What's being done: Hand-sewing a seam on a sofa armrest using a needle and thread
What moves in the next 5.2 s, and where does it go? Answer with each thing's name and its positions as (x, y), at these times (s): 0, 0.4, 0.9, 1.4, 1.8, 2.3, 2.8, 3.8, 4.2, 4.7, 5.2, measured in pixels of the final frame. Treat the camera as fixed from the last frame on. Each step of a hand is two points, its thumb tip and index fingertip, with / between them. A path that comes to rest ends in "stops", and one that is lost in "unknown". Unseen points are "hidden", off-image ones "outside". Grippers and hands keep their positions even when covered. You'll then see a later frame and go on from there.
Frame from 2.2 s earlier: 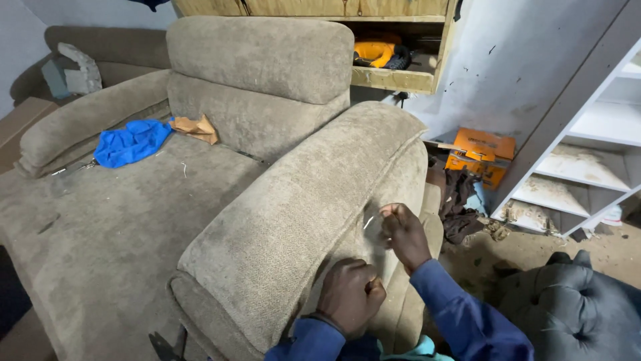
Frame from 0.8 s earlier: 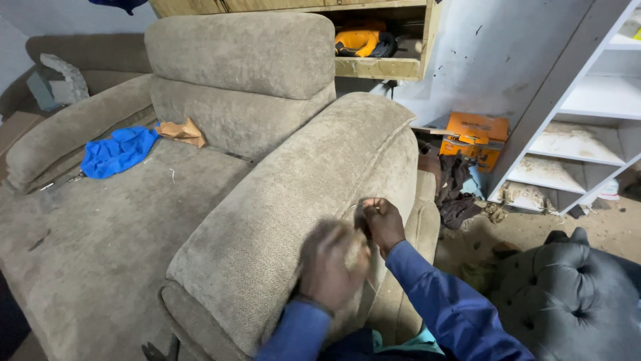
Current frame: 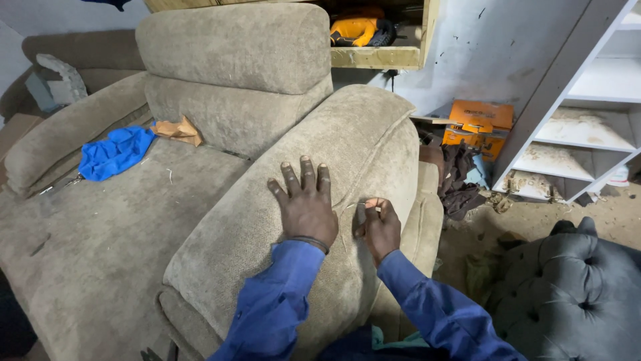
right hand: (369, 206)/(364, 205) (367, 205)/(361, 204) (368, 206)/(363, 207) (369, 208)/(363, 207) (365, 206)/(361, 207) (366, 206)/(360, 208) (360, 205)/(355, 207) (361, 204)/(358, 204) (362, 203)/(359, 206) (363, 203)/(360, 204) (354, 206)/(352, 207)

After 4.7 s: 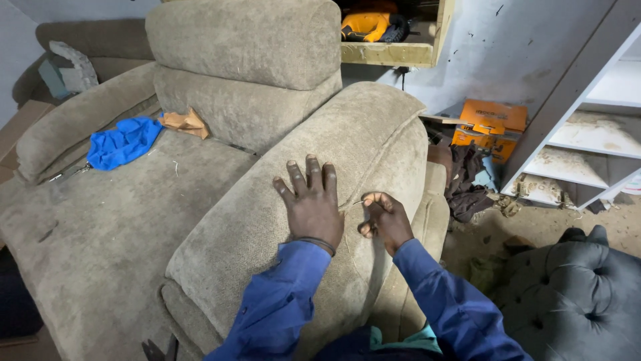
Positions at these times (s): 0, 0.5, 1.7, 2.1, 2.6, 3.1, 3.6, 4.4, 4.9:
curved needle with thread: (358, 203) (353, 206) (355, 203) (361, 204) (372, 206) (454, 205) (383, 208) (358, 200) (361, 206)
left hand: (339, 213)/(326, 167) (339, 214)/(327, 167) (348, 223)/(346, 216) (355, 241)/(343, 222) (362, 212)/(372, 223) (378, 266)/(350, 276) (349, 275)/(344, 274) (343, 274)/(338, 281) (347, 273)/(336, 281)
right hand: (367, 204)/(364, 205) (358, 206)/(356, 207) (360, 202)/(361, 201) (359, 239)/(338, 211) (382, 203)/(373, 218) (462, 200)/(459, 204) (394, 204)/(387, 209) (367, 199)/(365, 200) (369, 202)/(370, 204)

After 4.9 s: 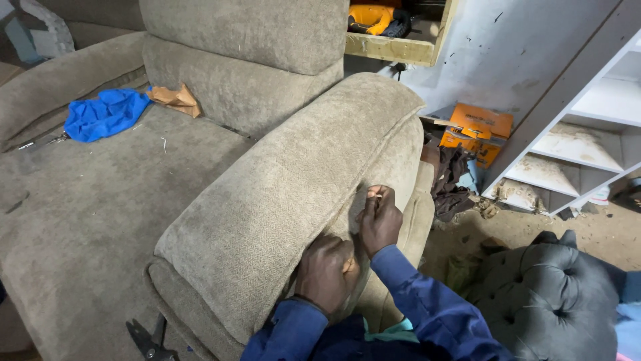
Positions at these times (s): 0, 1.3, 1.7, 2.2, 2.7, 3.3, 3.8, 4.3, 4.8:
curved needle with thread: (365, 196) (359, 195) (353, 199) (360, 189) (353, 194) (347, 200) (386, 198) (408, 223) (501, 290)
left hand: (350, 260)/(340, 267) (347, 264)/(343, 269) (349, 266)/(344, 269) (337, 206)/(344, 202) (347, 206)/(345, 204) (348, 210)/(344, 211) (374, 234)/(366, 222) (363, 265)/(356, 257) (348, 282)/(320, 282)
right hand: (373, 192)/(373, 194) (376, 190)/(365, 195) (357, 194)/(356, 201) (366, 191)/(373, 190) (353, 190)/(354, 190) (349, 225)/(346, 228) (393, 197)/(383, 204) (431, 228)/(411, 227) (517, 299)/(507, 300)

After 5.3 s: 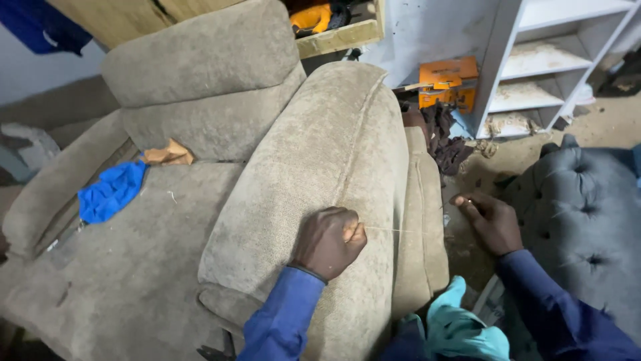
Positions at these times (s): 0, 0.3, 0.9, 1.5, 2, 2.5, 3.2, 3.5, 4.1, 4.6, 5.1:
curved needle with thread: (450, 203) (428, 227) (374, 178) (360, 168) (358, 168) (355, 169) stops
left hand: (358, 228)/(340, 240) (351, 237)/(341, 243) (359, 241)/(346, 247) (359, 241)/(347, 246) (361, 240)/(350, 246) (359, 238)/(347, 246) (366, 238)/(348, 246) (366, 239)/(349, 247) (368, 240)/(349, 247) (343, 209)/(340, 184) (348, 184)/(351, 181)
right hand: (461, 202)/(455, 202) (437, 226)/(433, 226) (380, 177)/(380, 183) (374, 168)/(370, 170) (372, 168)/(368, 170) (360, 166)/(359, 170) (362, 163)/(359, 165) (362, 161)/(359, 164) (357, 169)/(357, 172) (372, 164)/(373, 161) (354, 165)/(357, 169)

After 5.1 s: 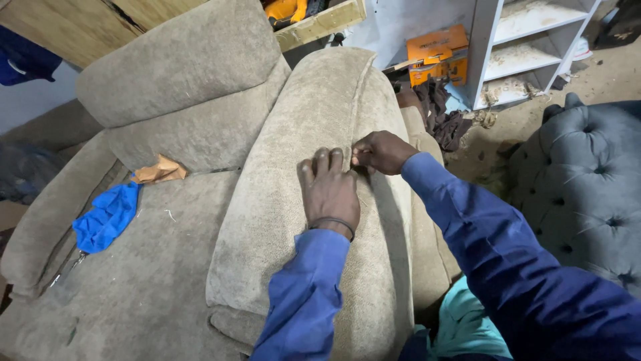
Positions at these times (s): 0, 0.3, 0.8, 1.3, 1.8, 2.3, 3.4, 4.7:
curved needle with thread: (352, 165) (354, 176) (359, 202) (413, 155) (416, 163) (353, 163) (353, 165) (352, 171)
left hand: (349, 185)/(352, 181) (359, 191)/(350, 181) (361, 197)/(351, 210) (403, 235)/(382, 239) (377, 230)/(370, 243) (376, 234)/(374, 236) (377, 238)/(372, 248) (402, 250)/(385, 259)
right hand: (353, 162)/(356, 166) (355, 176)/(353, 167) (361, 217)/(357, 217) (421, 148)/(415, 151) (419, 164)/(422, 161) (359, 163)/(360, 165) (360, 163)/(359, 166) (355, 169)/(361, 162)

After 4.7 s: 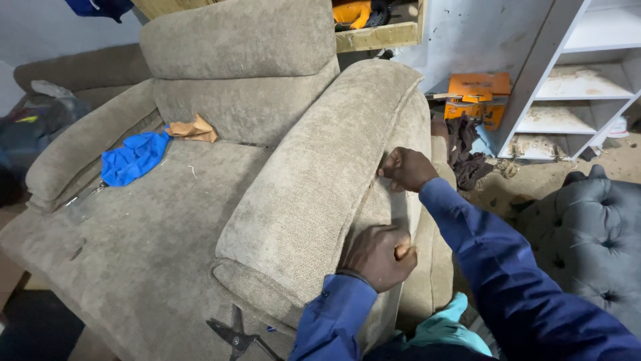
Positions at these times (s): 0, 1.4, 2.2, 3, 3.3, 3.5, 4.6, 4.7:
curved needle with thread: (378, 174) (374, 191) (465, 158) (383, 173) (384, 172) (383, 173) stops
left hand: (413, 251)/(395, 255) (377, 201)/(368, 197) (398, 226)/(371, 234) (383, 246)/(377, 247) (383, 243)/(372, 248) stops
right hand: (381, 173)/(388, 168) (368, 208)/(363, 203) (484, 152)/(472, 159) (394, 172)/(391, 175) (396, 173)/(392, 175) (397, 173)/(391, 174) (392, 177)/(386, 177) (390, 175)/(384, 176)

